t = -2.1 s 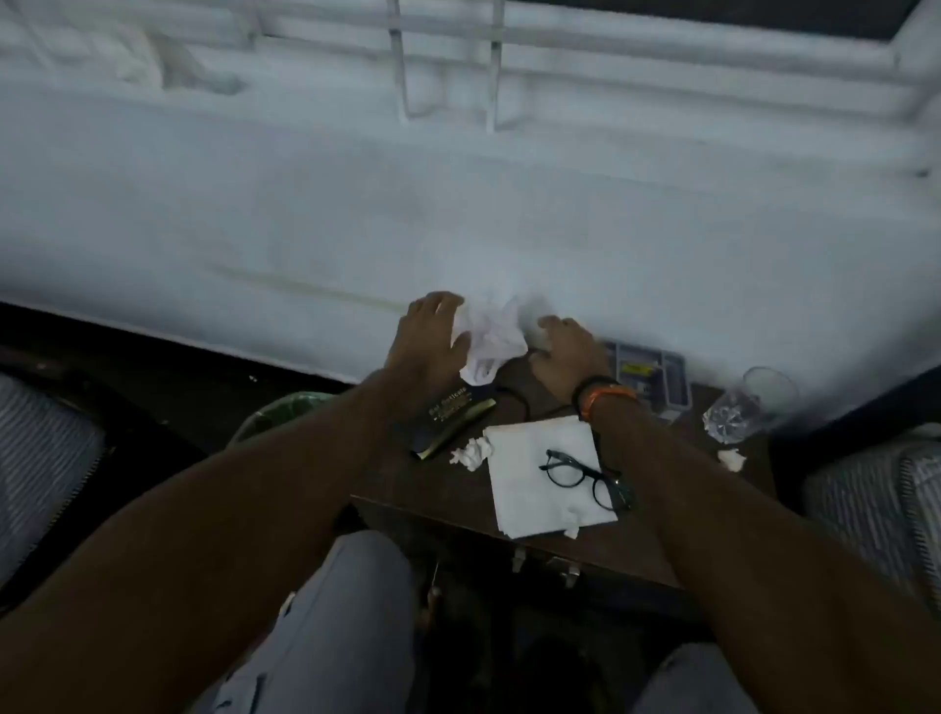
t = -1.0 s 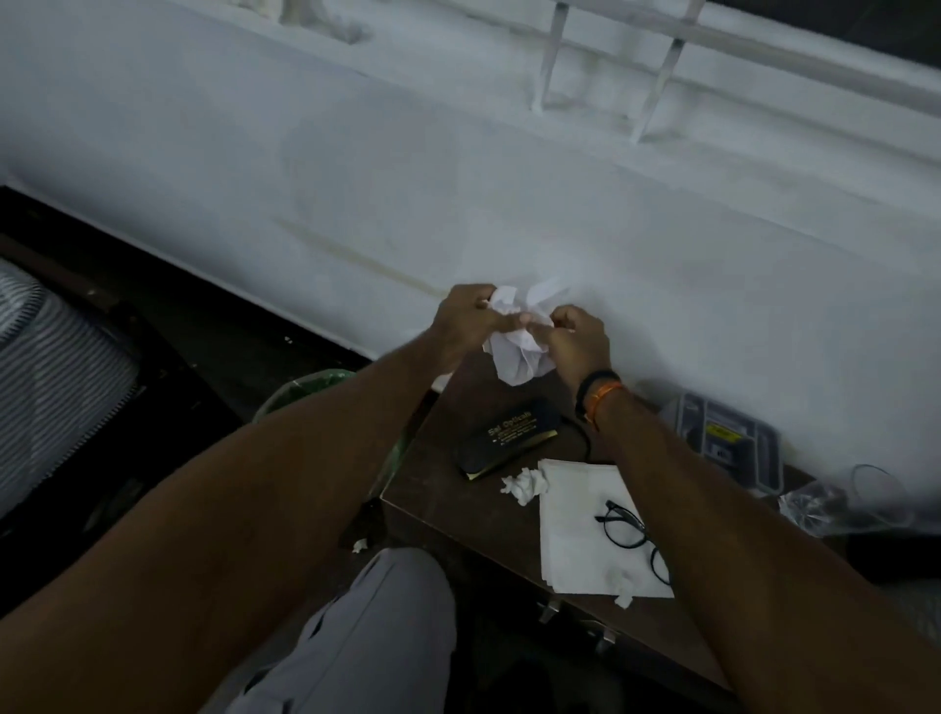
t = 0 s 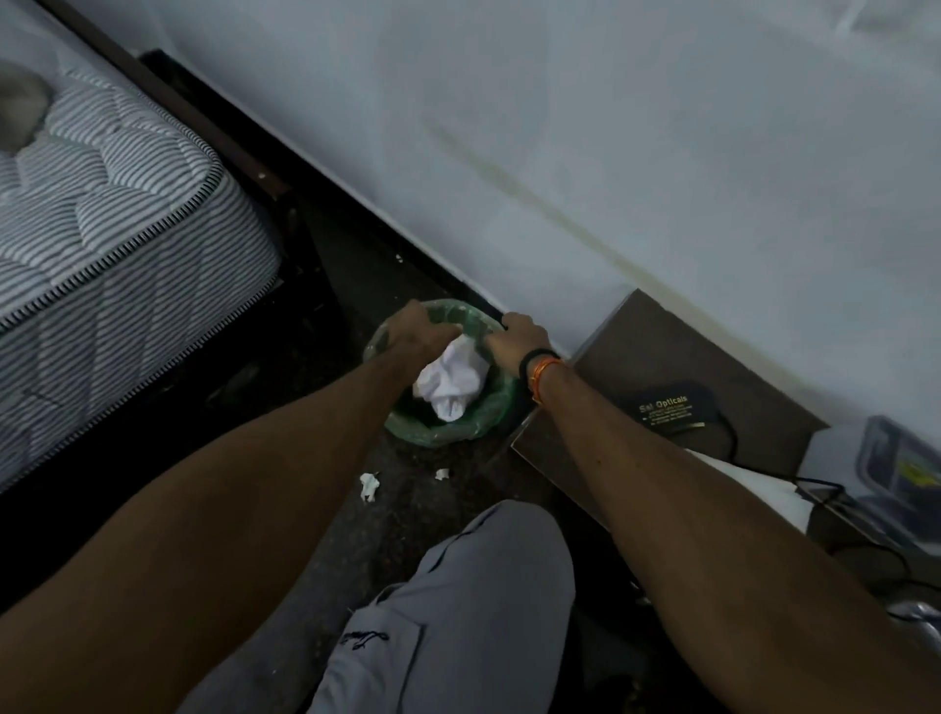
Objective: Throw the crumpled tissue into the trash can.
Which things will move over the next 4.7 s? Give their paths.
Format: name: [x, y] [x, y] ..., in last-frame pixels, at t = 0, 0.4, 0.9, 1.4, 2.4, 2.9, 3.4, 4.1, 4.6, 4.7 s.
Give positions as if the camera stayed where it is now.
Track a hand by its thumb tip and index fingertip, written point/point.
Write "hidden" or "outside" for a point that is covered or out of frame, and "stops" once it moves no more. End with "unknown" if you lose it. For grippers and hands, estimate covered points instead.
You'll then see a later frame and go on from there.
small crumpled tissue wad: [659, 470] [659, 470] [659, 470] hidden hidden hidden hidden [649, 430] [596, 397] [586, 392]
small white tissue scrap: [757, 611] [757, 611] [757, 611] [757, 611] [751, 608] [771, 595] hidden hidden hidden hidden
thin twisted tissue scrap: hidden hidden hidden hidden [670, 509] [670, 509] [670, 509] [671, 509] [664, 491] [664, 489]
left hand: [461, 326]/[435, 319] [553, 340]/[547, 334] [689, 479]/[677, 477] [667, 490]/[673, 477] [749, 625]/[762, 609] [781, 612]/[776, 591] [750, 497]/[761, 501] [671, 454]/[661, 426] [608, 416]/[606, 399] [597, 411]/[592, 395]
right hand: [490, 339]/[494, 334] [635, 330]/[618, 325] [808, 475]/[784, 466] [867, 563]/[841, 544] outside outside outside [664, 529]/[669, 486] [662, 488]/[669, 488] [666, 486]/[671, 486]

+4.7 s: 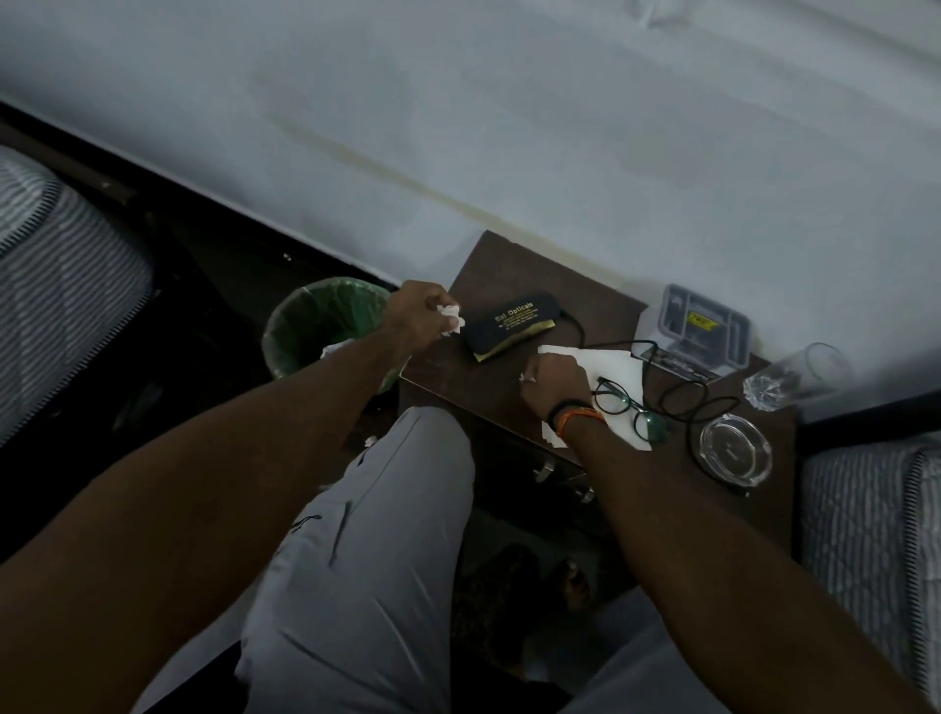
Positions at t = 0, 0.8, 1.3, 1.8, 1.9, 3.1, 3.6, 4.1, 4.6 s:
small crumpled tissue wad: [451, 318] [334, 332] [322, 353] [322, 353] [322, 353] [322, 353] hidden hidden hidden
crumpled white tissue piece: hidden [292, 461] [292, 461] [292, 461] [292, 461] hidden hidden [300, 328] hidden
left hand: [454, 326]/[450, 314] [328, 320]/[329, 320] [310, 329]/[316, 316] [286, 396]/[286, 405] [291, 418]/[288, 428] [304, 474]/[292, 468] [277, 391]/[275, 388] [303, 337]/[302, 334] [349, 332]/[353, 331]
right hand: [525, 374]/[532, 375] [367, 334]/[369, 345] [355, 323]/[352, 326] [322, 418]/[331, 425] [331, 437]/[336, 440] [319, 455]/[323, 443] [290, 396]/[296, 402] [343, 324]/[345, 329] [388, 296]/[378, 302]

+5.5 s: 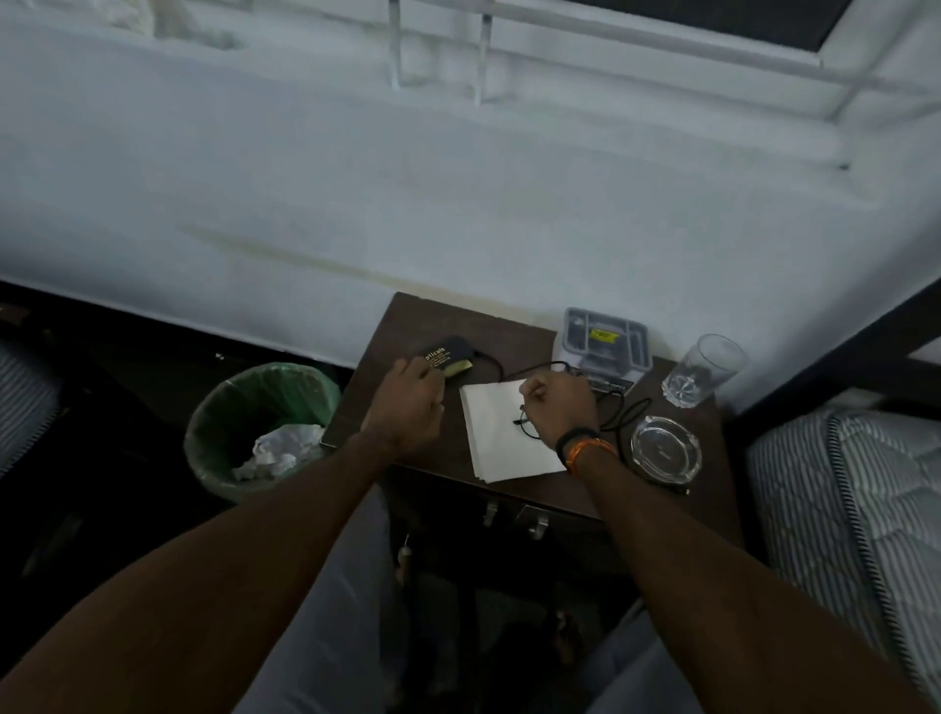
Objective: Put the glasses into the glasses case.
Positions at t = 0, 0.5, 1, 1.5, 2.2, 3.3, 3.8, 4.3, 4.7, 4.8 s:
black-framed glasses: [528, 423] [542, 421] [543, 409] [521, 381] [490, 361] [485, 357] [489, 360] [520, 322] [504, 345] [501, 347]
black glasses case with yellow lettering: [445, 359] [434, 366] [433, 358] [432, 349] [427, 352] [472, 327] [479, 325] [493, 328] [503, 341] [503, 342]
left hand: [433, 411]/[430, 402] [419, 415]/[432, 402] [410, 393]/[423, 369] [421, 366]/[415, 332] [398, 363]/[377, 359] [437, 329]/[437, 311] [446, 335]/[445, 305] [459, 354]/[455, 302] [469, 366]/[471, 312] [470, 368]/[472, 313]
right hand: [535, 400]/[520, 398] [558, 446]/[559, 424] [560, 427]/[557, 431] [529, 392]/[524, 381] [492, 365]/[489, 360] [482, 357]/[479, 352] [494, 366]/[486, 360] [531, 330]/[524, 325] [517, 346]/[510, 334] [514, 347]/[506, 335]

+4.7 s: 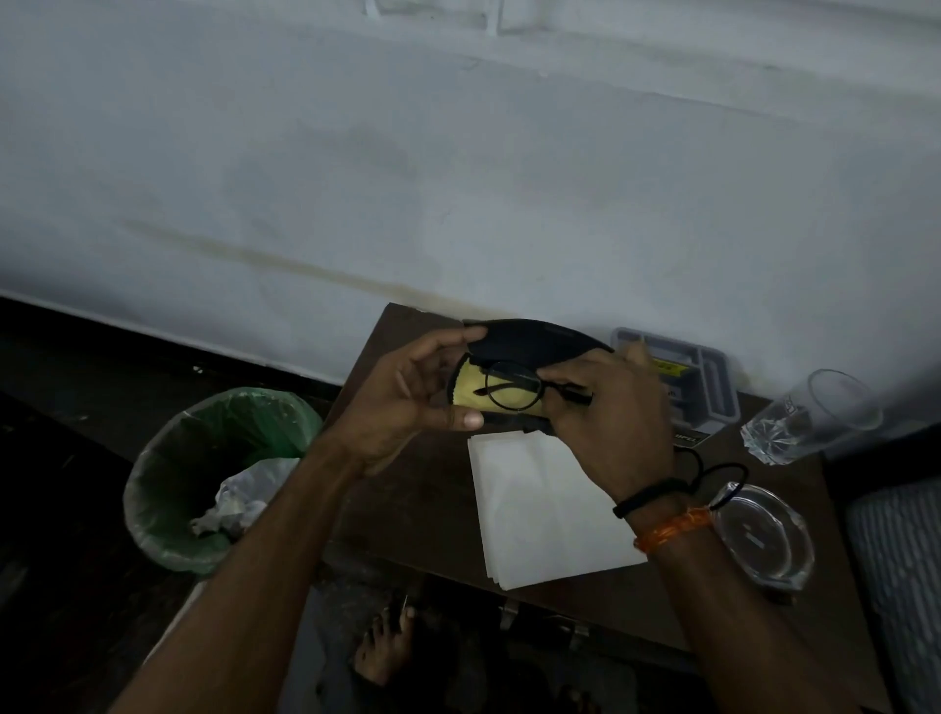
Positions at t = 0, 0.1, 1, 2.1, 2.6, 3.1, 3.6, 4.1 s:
black glasses case with yellow lettering: [526, 375] [526, 377] [531, 363] [536, 379] [536, 378] [520, 396] [458, 363] [424, 342]
left hand: [478, 429]/[481, 343] [480, 431]/[483, 345] [475, 401]/[474, 331] [482, 412]/[484, 346] [477, 387]/[480, 339] [474, 393]/[463, 365] [423, 373]/[406, 349] [412, 363]/[381, 344]
right hand: [549, 393]/[539, 375] [544, 394]/[532, 377] [558, 369]/[631, 324] [553, 372]/[561, 358] [586, 365]/[581, 362] [557, 405]/[565, 373] [546, 391]/[562, 370] [550, 414]/[554, 404]

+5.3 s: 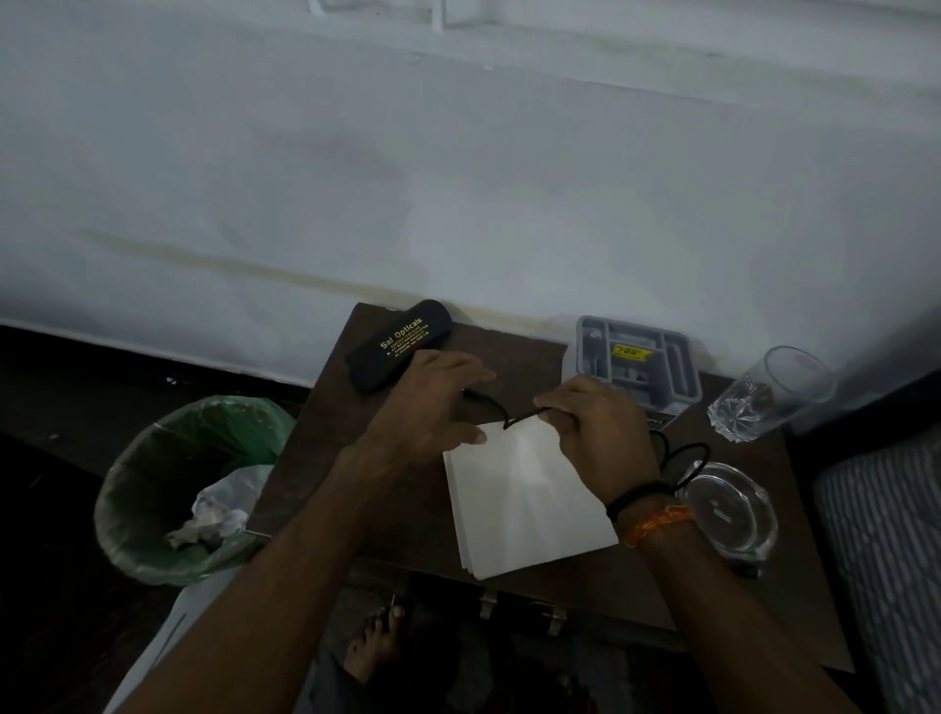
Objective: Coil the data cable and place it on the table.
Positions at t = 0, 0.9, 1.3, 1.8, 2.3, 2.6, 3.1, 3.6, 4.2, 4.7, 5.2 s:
black data cable: [537, 412] [642, 320] [633, 343] [604, 379] [604, 364] [603, 347] [618, 345] [595, 326] [641, 337] [647, 346] [613, 332]
left hand: [490, 436]/[492, 374] [572, 373]/[605, 360] [584, 351]/[597, 390] [581, 364]/[590, 334] [570, 378]/[590, 395] [576, 360]/[607, 384] [583, 358]/[626, 377] [559, 340]/[571, 313] [590, 365]/[602, 368] [595, 361]/[625, 367] [581, 359]/[603, 328]
right hand: [554, 409]/[541, 397] [659, 347]/[647, 316] [639, 358]/[629, 349] [574, 409]/[589, 432] [613, 378]/[600, 379] [620, 358]/[603, 356] [630, 365]/[604, 367] [578, 391]/[580, 421] [602, 378]/[595, 378] [652, 358]/[635, 352] [589, 401]/[600, 426]

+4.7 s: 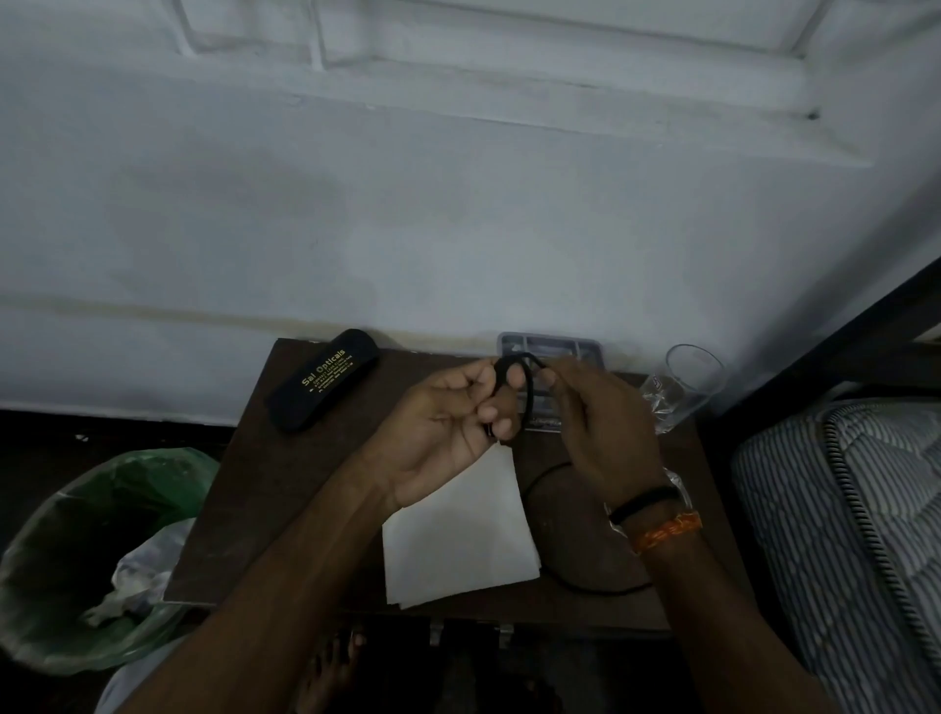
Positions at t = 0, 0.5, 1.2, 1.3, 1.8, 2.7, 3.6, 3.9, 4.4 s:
black data cable: [513, 384] [485, 369] [539, 405] [535, 398] [508, 394] [487, 367] [523, 395] [497, 372] [486, 387]
left hand: [500, 385]/[524, 389] [493, 380]/[511, 348] [521, 383]/[544, 422] [516, 376]/[539, 404] [505, 377]/[544, 388] [492, 372]/[509, 351] [508, 383]/[537, 405] [488, 359]/[526, 360] [489, 380]/[509, 372]
right hand: [556, 373]/[543, 368] [504, 421]/[520, 441] [581, 365]/[577, 360] [583, 364]/[577, 362] [582, 364]/[582, 376] [511, 425]/[515, 431] [557, 373]/[544, 366] [518, 415]/[515, 437] [496, 427]/[490, 411]

